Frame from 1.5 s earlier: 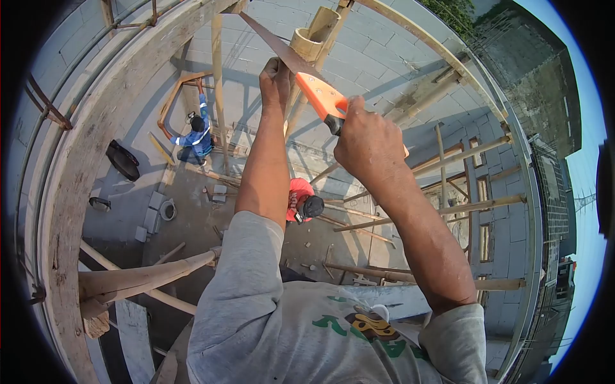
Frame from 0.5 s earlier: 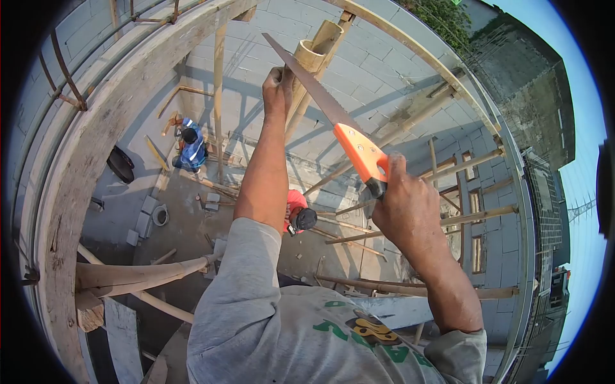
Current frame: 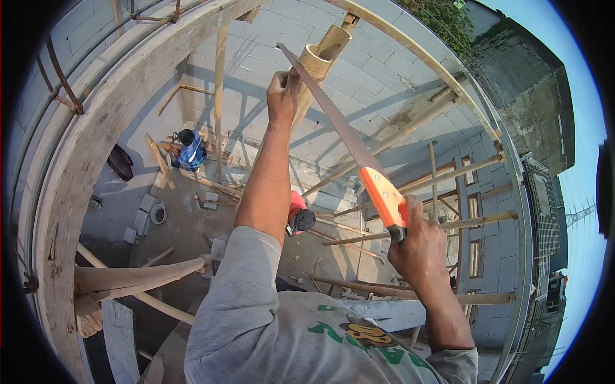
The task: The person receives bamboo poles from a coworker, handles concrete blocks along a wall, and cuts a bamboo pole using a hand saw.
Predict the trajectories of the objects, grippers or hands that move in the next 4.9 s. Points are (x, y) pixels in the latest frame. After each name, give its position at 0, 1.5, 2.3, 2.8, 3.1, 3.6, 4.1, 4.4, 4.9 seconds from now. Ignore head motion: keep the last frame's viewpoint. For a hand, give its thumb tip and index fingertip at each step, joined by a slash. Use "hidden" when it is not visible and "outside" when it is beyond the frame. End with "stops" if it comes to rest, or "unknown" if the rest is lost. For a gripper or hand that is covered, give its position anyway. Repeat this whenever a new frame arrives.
hand saw with orange handle: (354, 146) (379, 193) (350, 169) (313, 153) (305, 155) (313, 164) (372, 132) (394, 109) (409, 163)
bamboo pole with notched end: (307, 77) (299, 78) (266, 60) (256, 57) (256, 54) (257, 53) (260, 68) (277, 83) (286, 109)
left hand: (295, 70)/(294, 79) (315, 92)/(283, 75) (283, 50)/(264, 39) (272, 50)/(245, 34) (268, 54)/(243, 30) (276, 49)/(246, 29) (278, 65)/(264, 45) (286, 86)/(290, 71) (310, 102)/(303, 88)
right hand: (393, 210)/(400, 188) (412, 266)/(423, 238) (366, 236)/(374, 217) (339, 214)/(346, 192) (336, 219)/(343, 193) (340, 224)/(346, 203) (360, 208)/(366, 200) (368, 184)/(376, 170) (387, 215)/(390, 214)

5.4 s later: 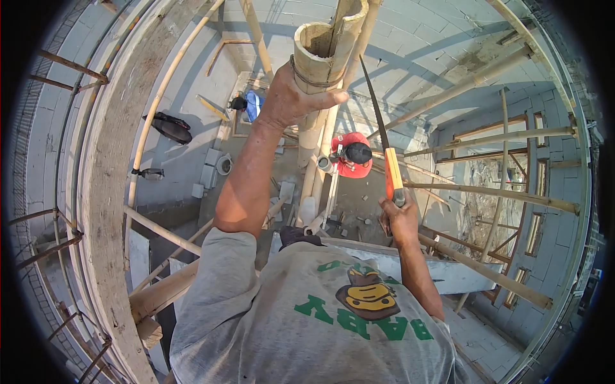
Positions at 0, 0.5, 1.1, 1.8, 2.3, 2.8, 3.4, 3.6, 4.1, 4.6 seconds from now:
hand saw with orange handle: (385, 142) (410, 168) (426, 189) (440, 238) (469, 285) (420, 222) (430, 213) (432, 212) (434, 184) (438, 168)
bamboo pole with notched end: (315, 86) (320, 88) (438, 136) (383, 228) (425, 221) (428, 221) (436, 195) (435, 182) (439, 175) (444, 162)
left hand: (345, 100)/(331, 69) (349, 105)/(335, 73) (444, 164)/(427, 124) (379, 246)/(388, 210) (425, 243)/(426, 215) (414, 238)/(429, 217) (425, 210)/(427, 194) (423, 196)/(424, 182) (427, 189)/(428, 175) (431, 175)/(434, 158)
right hand: (383, 200)/(389, 194) (399, 216)/(405, 212) (411, 228)/(414, 228) (416, 268)/(418, 271) (431, 312)/(450, 307) (394, 286)/(418, 274) (405, 273)/(422, 263) (410, 274)/(428, 262) (418, 249)/(436, 237) (421, 230)/(435, 223)

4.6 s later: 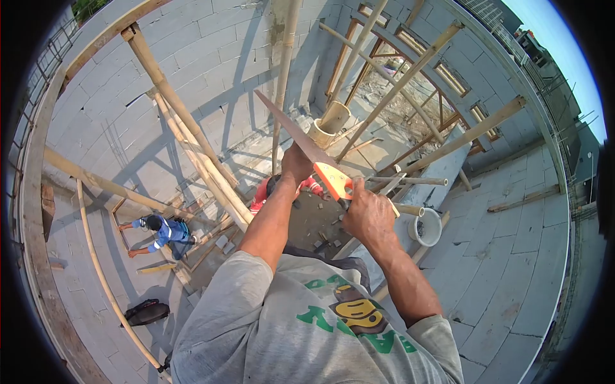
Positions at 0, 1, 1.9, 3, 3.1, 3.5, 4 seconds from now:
hand saw with orange handle: (313, 152) (340, 185) (312, 152) (303, 148) (301, 144) (334, 188) (333, 183)
left hand: (322, 157)/(309, 142) (319, 151)/(304, 138) (315, 148)/(298, 134) (316, 155)/(305, 143) (314, 150)/(303, 138) stops
right hand: (359, 210)/(362, 192) (377, 241)/(380, 218) (358, 214)/(363, 194) (346, 201)/(348, 187) (343, 196)/(345, 181) (370, 250)/(376, 229) (368, 239)/(373, 222)

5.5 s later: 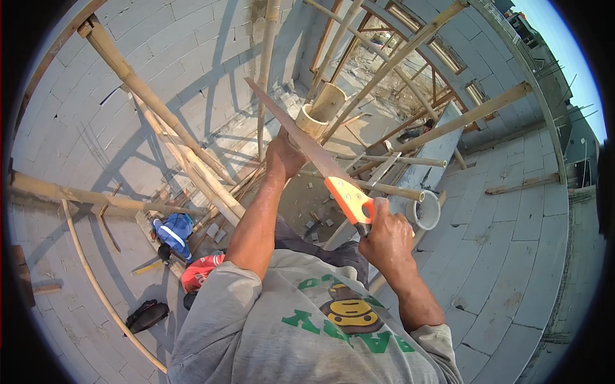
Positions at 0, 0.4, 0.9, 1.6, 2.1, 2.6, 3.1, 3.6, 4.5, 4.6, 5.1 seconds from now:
hand saw with orange handle: (319, 159) (323, 168) (342, 188) (334, 175) (338, 180) (305, 148) (337, 178) (342, 177) (294, 166) (300, 150) (318, 155)
bamboo pole with notched end: (309, 124) (308, 126) (301, 124) (302, 127) (299, 140) (309, 123) (294, 130) (296, 131) (304, 143) stops
left hand: (315, 151)/(296, 131) (315, 153)/(296, 132) (313, 146)/(294, 129) (312, 145)/(295, 129) (313, 146)/(297, 131) (315, 152)/(298, 131) (305, 142)/(289, 126) (310, 144)/(291, 130) (313, 160)/(301, 140) (310, 161)/(301, 141) (315, 158)/(298, 136)
right hand: (372, 230)/(376, 207) (377, 242)/(384, 218) (388, 250)/(396, 230) (381, 238)/(386, 217) (378, 247)/(386, 229) (363, 219)/(370, 202) (385, 255)/(391, 234) (390, 253)/(396, 231) (368, 243)/(373, 218) (359, 225)/(365, 202) (373, 227)/(379, 207)

